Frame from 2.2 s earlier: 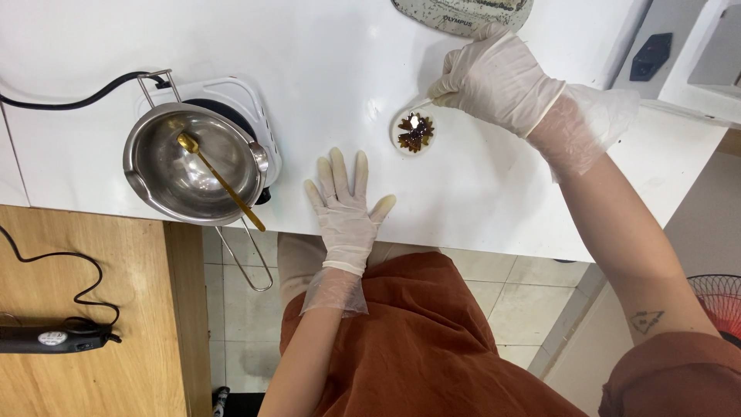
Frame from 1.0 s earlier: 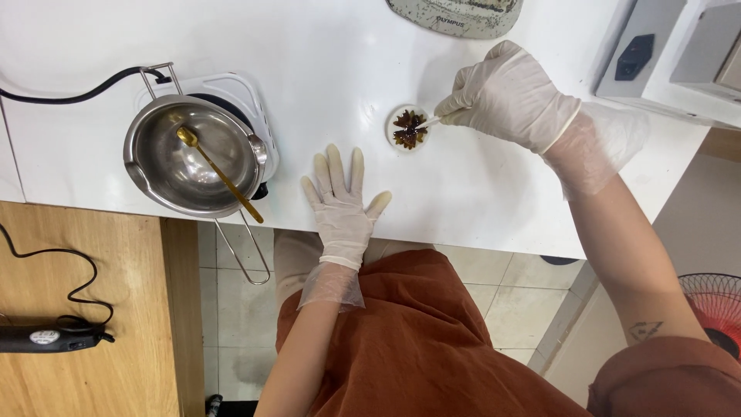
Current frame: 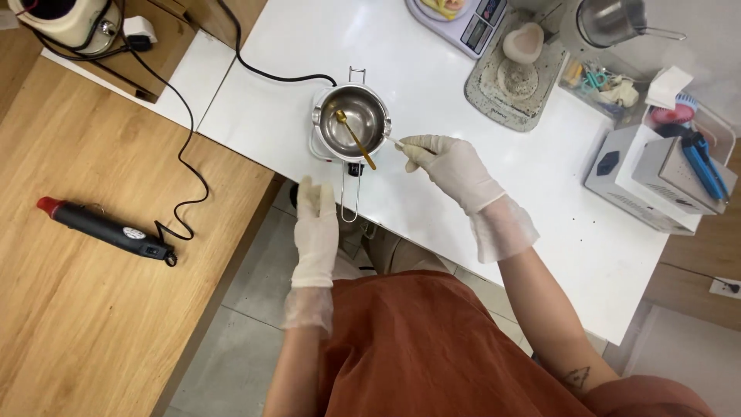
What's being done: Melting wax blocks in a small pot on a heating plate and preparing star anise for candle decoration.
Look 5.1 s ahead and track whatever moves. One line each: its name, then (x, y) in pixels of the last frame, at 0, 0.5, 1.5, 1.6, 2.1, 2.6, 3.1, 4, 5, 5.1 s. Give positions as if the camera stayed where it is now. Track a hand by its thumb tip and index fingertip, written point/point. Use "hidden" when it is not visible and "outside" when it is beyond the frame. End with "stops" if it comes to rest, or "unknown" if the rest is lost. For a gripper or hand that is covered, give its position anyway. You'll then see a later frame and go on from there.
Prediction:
small thin white spatula tool: (395, 141) (368, 139) (369, 128) (364, 126) (363, 131) (362, 135) (370, 134) (464, 164) (500, 155) (495, 154)
steel melting pot with wire handle: (351, 120) (344, 114) (343, 111) (342, 108) (339, 109) (339, 111) (338, 110) (349, 111) (360, 113) (360, 113)
left hand: (331, 186)/(309, 176) (337, 167)/(366, 177) (337, 163)/(364, 175) (338, 162)/(365, 174) (339, 162)/(365, 174) (338, 164)/(365, 174) (337, 164)/(363, 174) (341, 166)/(365, 179) (453, 202)/(437, 168) (435, 196)/(420, 160)
right hand: (408, 150)/(398, 151) (377, 144)/(381, 143) (385, 140)/(380, 130) (381, 137)/(373, 126) (390, 139)/(375, 121) (386, 142)/(382, 138) (394, 143)/(389, 137) (467, 180)/(457, 174) (508, 169)/(506, 159) (504, 168)/(502, 159)

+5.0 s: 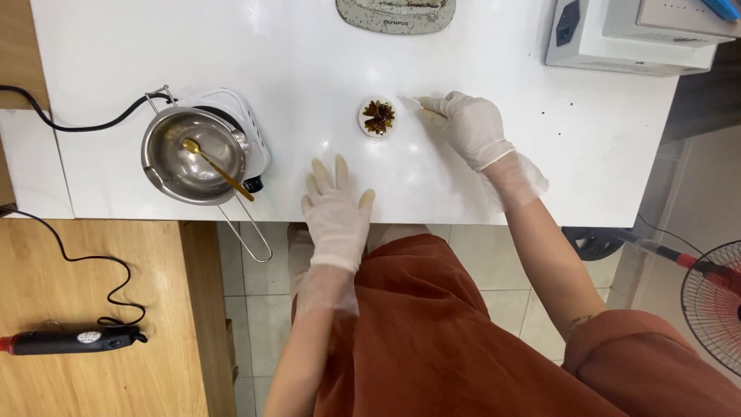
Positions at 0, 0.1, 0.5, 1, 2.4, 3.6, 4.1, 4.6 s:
small thin white spatula tool: (412, 101) (408, 100) (384, 85) (383, 89) (386, 96) (374, 121) (267, 166) (233, 137)
left hand: (370, 189)/(337, 153) (357, 178)/(322, 142) (354, 171)/(325, 138) (353, 173)/(325, 140) (355, 173)/(326, 140) (362, 188)/(327, 157) (207, 235)/(181, 217) (214, 192)/(245, 176)
right hand: (427, 116)/(423, 101) (423, 115)/(419, 101) (403, 83)/(398, 73) (402, 90)/(392, 82) (399, 96)/(393, 88) (391, 133)/(385, 120) (285, 178)/(284, 173) (262, 152)/(237, 132)

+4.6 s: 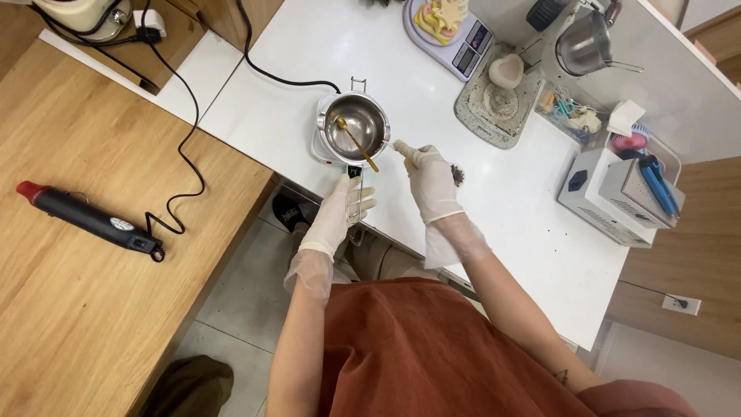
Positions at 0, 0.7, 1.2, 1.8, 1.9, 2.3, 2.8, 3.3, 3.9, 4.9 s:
small thin white spatula tool: (391, 145) (383, 146) (388, 157) (377, 155) (379, 156) (405, 172) (500, 195) (489, 173) (485, 174) (483, 178)
steel melting pot with wire handle: (353, 126) (353, 122) (352, 121) (355, 119) (355, 118) (358, 121) (370, 127) stops
left hand: (344, 175)/(358, 179) (348, 172)/(372, 174) (347, 171)/(369, 174) (346, 169)/(370, 173) (347, 169)/(369, 173) (349, 170)/(370, 175) (365, 181)/(352, 167) (439, 226)/(426, 185) stops
right hand: (404, 163)/(396, 143) (407, 168)/(390, 141) (393, 163)/(394, 161) (383, 155)/(386, 160) (386, 157)/(386, 164) (412, 180)/(408, 186) (504, 208)/(502, 201) (497, 180)/(497, 175) (495, 182)/(493, 176) (492, 185)/(490, 179)

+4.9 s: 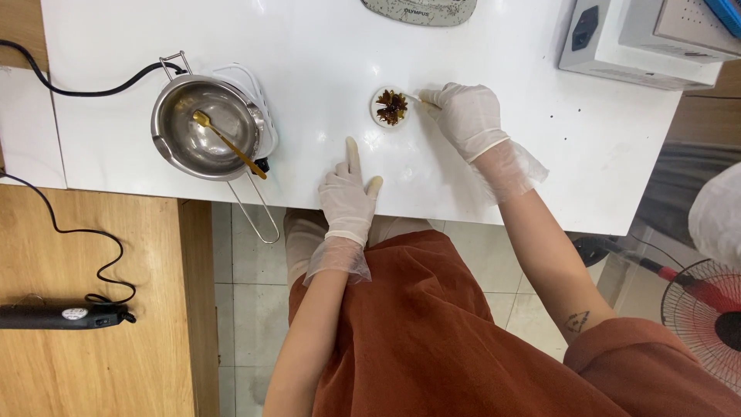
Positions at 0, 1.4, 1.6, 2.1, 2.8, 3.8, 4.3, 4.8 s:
small thin white spatula tool: (413, 98) (297, 134) (270, 119) (247, 126) (253, 134) (267, 115) (359, 142) (438, 92)
steel melting pot with wire handle: (206, 126) (206, 126) (206, 126) (203, 107) (204, 106) (204, 102) (208, 95) (215, 98)
left hand: (380, 179)/(344, 138) (269, 205)/(244, 180) (224, 181)/(225, 171) (241, 165)/(278, 156) (238, 164)/(275, 157) (236, 164)/(274, 157) (237, 159)/(274, 153) (230, 169)/(250, 164)
right hand: (428, 105)/(425, 95) (312, 143)/(306, 154) (282, 133)/(287, 124) (265, 136)/(261, 121) (270, 142)/(263, 126) (320, 129)/(272, 104) (368, 158)/(363, 137) (452, 107)/(451, 91)

